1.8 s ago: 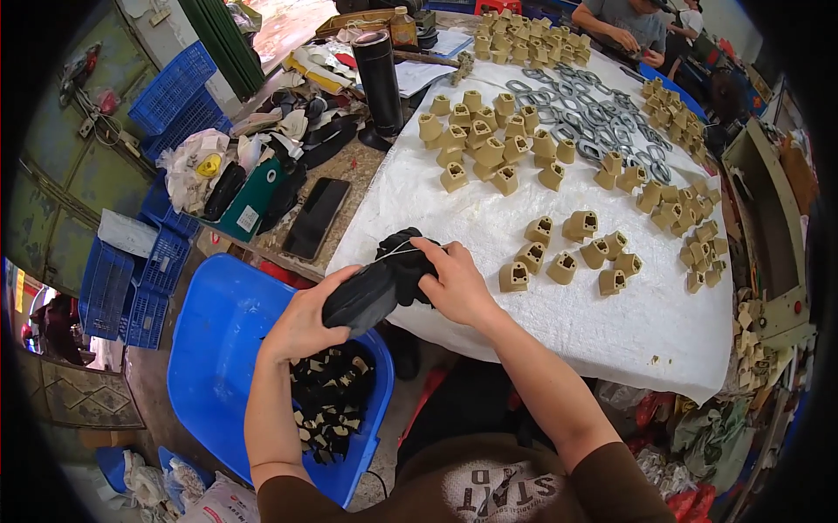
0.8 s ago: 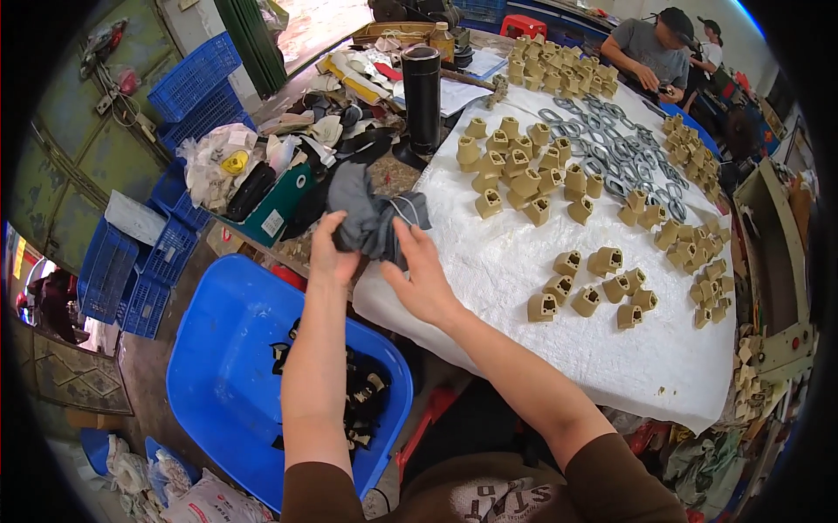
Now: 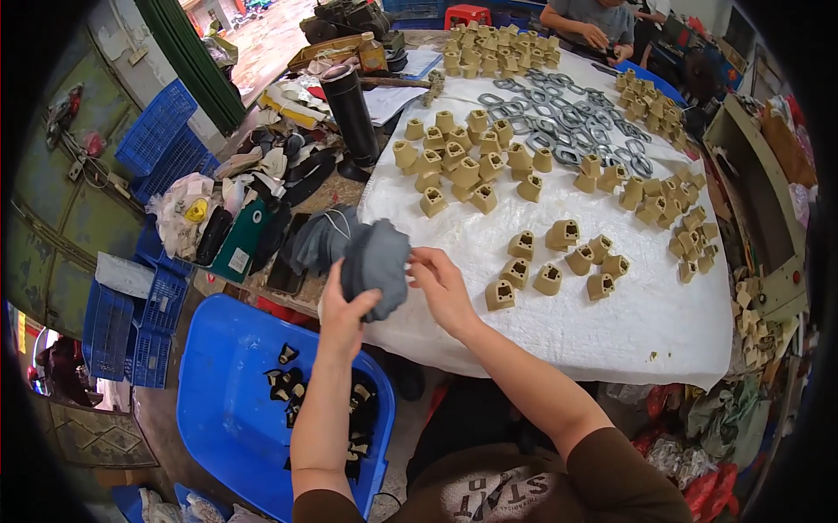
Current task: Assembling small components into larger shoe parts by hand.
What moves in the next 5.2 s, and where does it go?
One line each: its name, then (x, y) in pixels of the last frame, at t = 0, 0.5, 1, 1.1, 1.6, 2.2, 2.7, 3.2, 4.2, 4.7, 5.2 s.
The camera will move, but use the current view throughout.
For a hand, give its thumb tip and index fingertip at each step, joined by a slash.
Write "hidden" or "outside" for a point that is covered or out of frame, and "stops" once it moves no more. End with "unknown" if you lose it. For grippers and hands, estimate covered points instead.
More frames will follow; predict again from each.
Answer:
thin stack of grey fabric pieces: (376, 271) (404, 283) stops
thick stack of grey fabric pieces: (380, 267) (429, 275) (439, 270) (448, 272) (499, 344) (511, 350) (482, 328) (553, 332) (543, 333) (548, 339) (540, 334)
tan plastic heel block: (500, 294) (500, 294) (500, 294) (500, 294) (500, 294) (529, 303) (599, 314) (613, 313) stops
left hand: (377, 294)/(356, 254) (387, 281)/(372, 260) (388, 296)/(389, 266) (383, 296)/(386, 267) (481, 358)/(484, 316) (486, 372)/(510, 332) (459, 343)/(469, 309) (529, 361)/(550, 314) (520, 357)/(541, 305) (525, 357)/(558, 309) (513, 359)/(533, 302)
right hand: (409, 276)/(405, 256) (419, 324)/(436, 281) (447, 300)/(450, 259) (453, 302)/(456, 264) (534, 361)/(504, 346) (541, 319)/(551, 297) (599, 326)/(599, 301) (611, 320)/(623, 306) (546, 367)/(551, 325) (548, 362)/(554, 331) (555, 358)/(558, 331)

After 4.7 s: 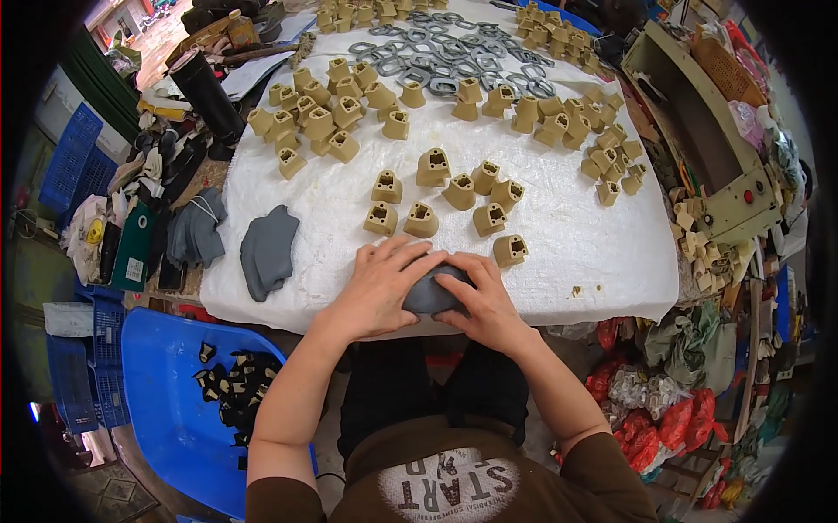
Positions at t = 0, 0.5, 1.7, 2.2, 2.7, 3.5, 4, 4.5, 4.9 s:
thick stack of grey fabric pieces: (431, 289) (419, 284) (417, 275) (417, 277) (420, 285) (415, 286) (435, 278) stops
single grey fabric piece: hidden hidden (419, 265) (421, 262) (422, 281) (409, 272) (514, 234) (486, 315) (439, 306)
left hand: (413, 313)/(438, 253) (400, 317)/(404, 250) (394, 309)/(386, 293) (395, 307)/(387, 291) (392, 309)/(385, 287) (396, 319)/(392, 299) (423, 312)/(430, 298) (453, 340)/(462, 327) (428, 304)/(445, 276)
right hand: (443, 315)/(438, 279) (450, 309)/(443, 279) (440, 308)/(439, 267) (452, 299)/(444, 263) (460, 313)/(443, 279) (438, 282)/(442, 283) (534, 258)/(533, 259) (519, 310)/(540, 300) (510, 267)/(519, 239)

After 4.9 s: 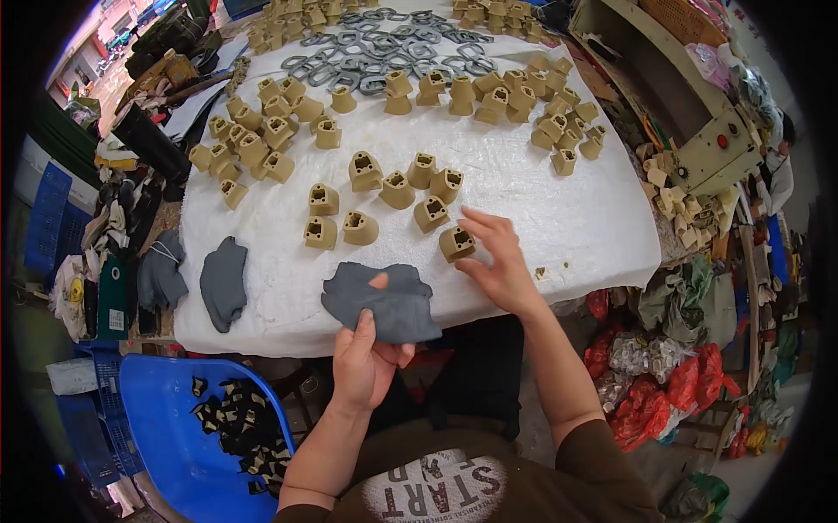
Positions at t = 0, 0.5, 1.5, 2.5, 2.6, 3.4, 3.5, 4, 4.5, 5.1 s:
tan plastic heel block: (457, 243) (468, 261) (407, 356) (412, 333) (414, 333) (409, 366) (414, 366) (427, 354) (407, 363) (358, 341)
single grey fabric piece: (385, 314) (383, 312) (369, 334) (392, 331) (393, 331) (397, 358) (406, 358) (445, 354) (423, 354) (364, 331)
left hand: (372, 314)/(388, 281) (356, 316)/(378, 281) (360, 341)/(394, 304) (384, 348)/(391, 315) (389, 350)/(392, 318) (409, 361)/(436, 363) (414, 360)/(438, 361) (420, 379)/(414, 364) (417, 380)/(411, 339) (366, 344)/(363, 329)
right hand: (461, 260)/(464, 229) (466, 280)/(476, 239) (408, 377)/(420, 334) (419, 355)/(417, 315) (420, 353)/(418, 315) (418, 390)/(408, 354) (419, 387)/(410, 352) (418, 381)/(421, 339) (423, 386)/(407, 357) (447, 327)/(437, 329)

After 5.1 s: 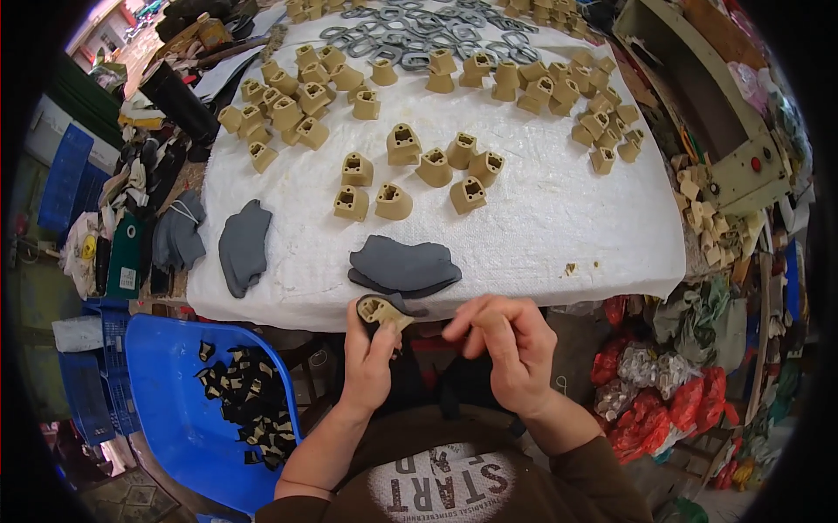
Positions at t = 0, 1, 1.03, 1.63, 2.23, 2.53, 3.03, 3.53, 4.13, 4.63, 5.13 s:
tan plastic heel block: (384, 316) (404, 311) (404, 311) (440, 336) (427, 336) (440, 338) (440, 341) (442, 344) (441, 343) (431, 318) (428, 324)
single grey fabric piece: (390, 306) (406, 302) (406, 302) (446, 328) (433, 332) (448, 330) (427, 332) (441, 335) (431, 339) (431, 312) (420, 314)
left hand: (391, 320)/(389, 305) (412, 320)/(413, 303) (409, 321)/(412, 304) (441, 347)/(447, 296) (402, 311)/(444, 295) (421, 321)/(459, 327) (424, 338)/(447, 299) (435, 341)/(439, 312) (439, 359)/(446, 308) (447, 341)/(410, 281) (427, 334)/(427, 289)
right hand: (482, 311)/(472, 312) (431, 339)/(425, 313) (430, 342)/(423, 314) (451, 356)/(432, 302) (451, 353)/(437, 331) (459, 375)/(448, 344) (434, 364)/(423, 308) (448, 340)/(422, 324) (455, 325)/(416, 320) (437, 334)/(434, 282) (450, 326)/(435, 290)

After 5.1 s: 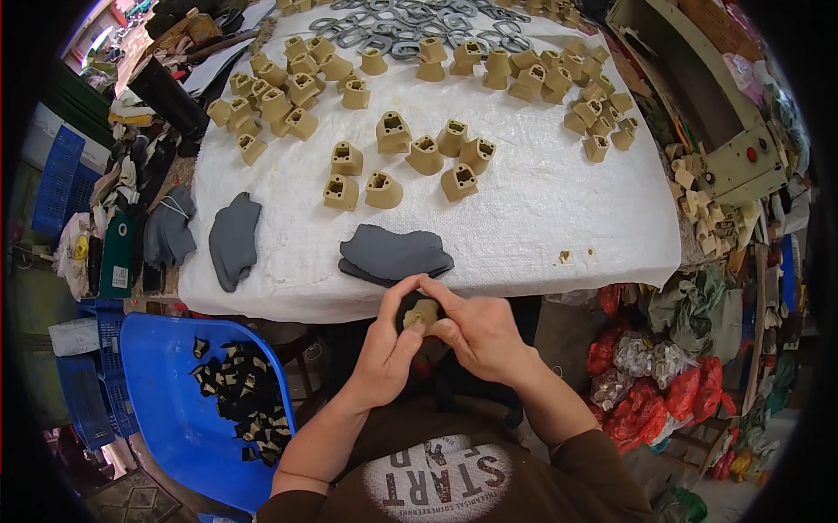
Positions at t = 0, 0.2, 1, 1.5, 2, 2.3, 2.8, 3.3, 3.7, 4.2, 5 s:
tan plastic heel block: (419, 315) (437, 336) (426, 331) (258, 346) hidden hidden hidden hidden hidden hidden hidden
tan plastic heel block: (458, 182) (458, 182) (458, 182) (458, 182) (458, 182) (458, 182) (458, 182) (463, 182) (493, 241) (473, 314) (429, 324)
single grey fabric piece: (411, 305) (434, 322) (426, 314) (250, 338) hidden hidden hidden hidden hidden hidden hidden
single grey fabric piece: hidden hidden hidden (387, 249) (379, 245) (380, 242) (451, 235) (397, 265) (399, 286) (393, 297) (385, 313)
left hand: (419, 325)/(418, 279) (428, 343)/(441, 298) (411, 315)/(423, 292) (248, 345)/(249, 328) (266, 338)/(254, 320) (369, 291)/(375, 277) (381, 272)/(385, 259) (367, 266)/(395, 250) (367, 278)/(404, 265) (370, 293)/(398, 266) (380, 316)/(411, 280)
right hand: (441, 317)/(426, 281) (451, 298)/(432, 297) (434, 321)/(412, 296) (413, 278)/(414, 261) (404, 265)/(408, 259) (406, 255)/(409, 251) (483, 246)/(490, 241) (461, 196)/(479, 172) (482, 243)/(496, 226) (465, 334)/(487, 269) (425, 340)/(437, 297)

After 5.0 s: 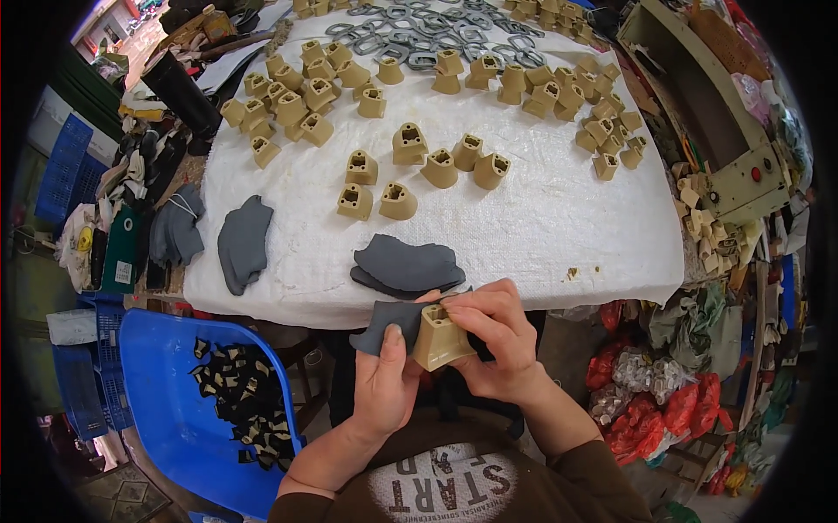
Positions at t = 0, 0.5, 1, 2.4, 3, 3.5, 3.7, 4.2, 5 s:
tan plastic heel block: (441, 337) (442, 319) (447, 322) (448, 346) (422, 344) (407, 323) (406, 316) (436, 344) (431, 340)
single grey fabric piece: (397, 326) (418, 315) (425, 320) (422, 341) (438, 329) (412, 312) (417, 309) (445, 337) (442, 333)
left hand: (392, 328)/(423, 293) (400, 326)/(420, 294) (403, 327)/(417, 288) (434, 364)/(417, 340) (425, 352)/(428, 318) (420, 332)/(416, 316) (407, 326)/(409, 303) (433, 351)/(444, 301) (421, 322)/(453, 333)
right hand: (435, 353)/(451, 311) (450, 341)/(451, 302) (448, 342)/(451, 303) (453, 364)/(444, 331) (446, 333)/(441, 323) (436, 345)/(429, 322) (442, 356)/(427, 320) (449, 369)/(428, 300) (437, 359)/(442, 342)

